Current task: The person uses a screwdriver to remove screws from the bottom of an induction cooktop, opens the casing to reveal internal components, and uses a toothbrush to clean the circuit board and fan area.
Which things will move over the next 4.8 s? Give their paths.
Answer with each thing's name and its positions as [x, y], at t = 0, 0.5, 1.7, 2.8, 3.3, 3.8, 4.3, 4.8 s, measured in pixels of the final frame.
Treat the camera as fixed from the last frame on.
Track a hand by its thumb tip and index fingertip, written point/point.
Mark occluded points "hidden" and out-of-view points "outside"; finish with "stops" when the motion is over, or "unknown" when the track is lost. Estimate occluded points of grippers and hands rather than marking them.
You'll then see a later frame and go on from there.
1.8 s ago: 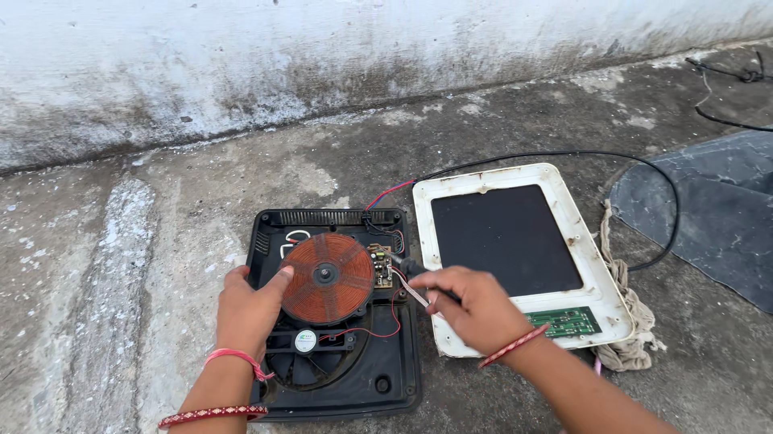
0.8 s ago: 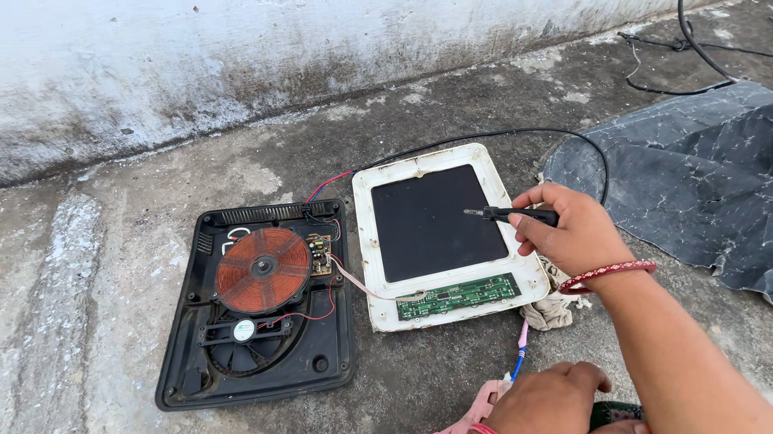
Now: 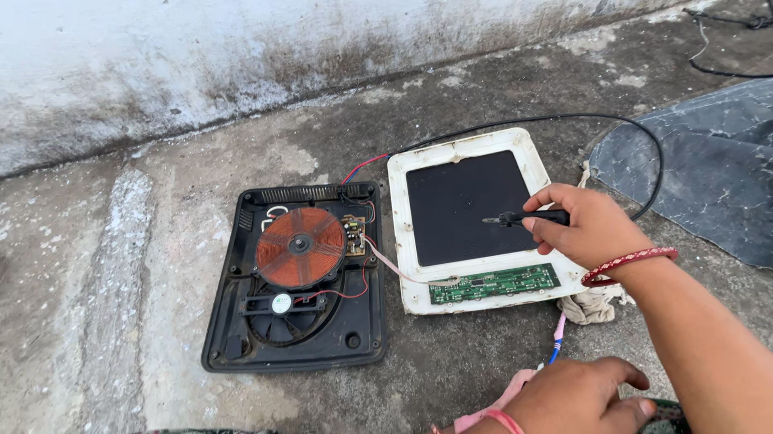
black-handled screwdriver: [531, 218] [525, 229] [517, 240] [471, 257] [426, 278] [457, 262] [454, 237] [453, 229]
blue and pink toothbrush: [558, 338] [558, 338] [558, 338] [575, 357] [614, 334] [559, 205] [517, 246] [500, 243]
left hand: [641, 410]/[631, 386] [619, 403]/[623, 398] [523, 259]/[511, 239] [482, 272]/[465, 259] [437, 297]/[427, 282] [463, 279]/[443, 254] [461, 258]/[453, 233] [467, 264]/[462, 238]
right hand: [529, 225]/[531, 215] [524, 236]/[524, 224] [550, 230]/[547, 213] [587, 346]/[581, 344] [604, 328]/[587, 306] [567, 215]/[557, 203] [518, 259]/[516, 240] [500, 265]/[506, 253]

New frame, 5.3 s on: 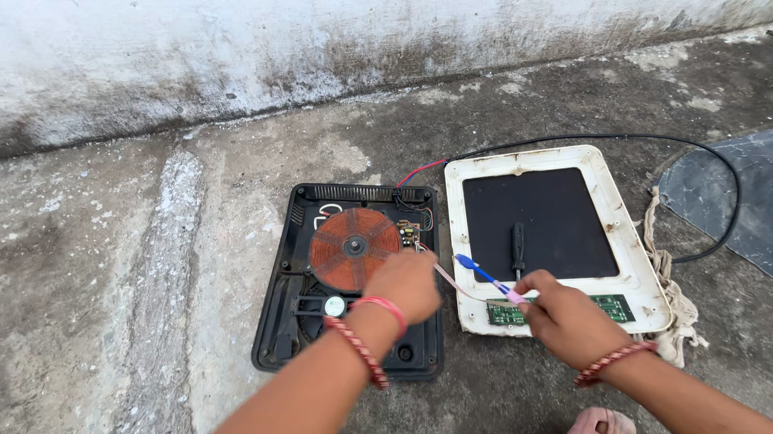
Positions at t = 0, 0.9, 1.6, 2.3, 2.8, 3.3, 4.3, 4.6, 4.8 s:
blue and pink toothbrush: [504, 289] [479, 311] [471, 301] [472, 305] [473, 301] [465, 297] [472, 289] [472, 279] [479, 290]
left hand: [422, 290]/[425, 272] [372, 308]/[368, 284] [376, 308]/[377, 276] [376, 312]/[379, 280] [377, 315]/[377, 279] [376, 321]/[374, 285] stops
right hand: [520, 307]/[525, 300] [488, 326]/[487, 321] [471, 310]/[476, 306] [473, 315]/[475, 311] [486, 312]/[483, 305] [481, 304]/[474, 295] [472, 296]/[476, 287] [483, 290]/[481, 281] [477, 295]/[482, 291]

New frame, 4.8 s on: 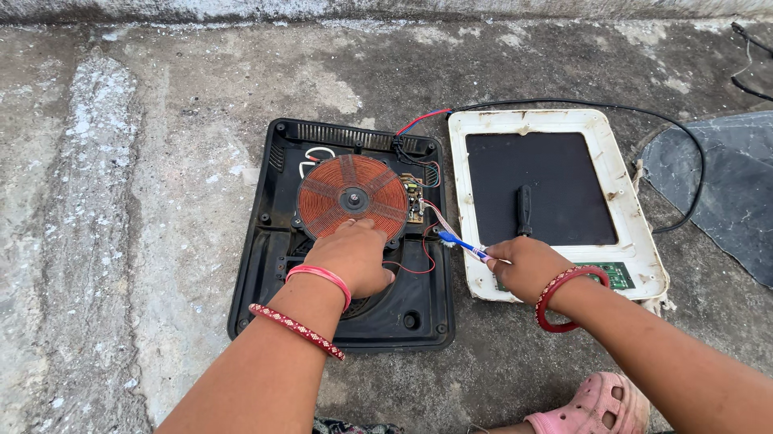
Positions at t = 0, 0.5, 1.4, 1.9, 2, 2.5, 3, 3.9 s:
blue and pink toothbrush: [476, 252] [474, 243] [474, 241] [472, 235] [471, 238] [482, 234] [467, 227] [484, 232]
right hand: [487, 257]/[486, 253] [485, 250]/[483, 244] [485, 249]/[483, 243] [484, 244]/[483, 241] [484, 245]/[483, 243] [497, 238]/[505, 239] [482, 232]/[484, 234] [500, 237]/[504, 236]

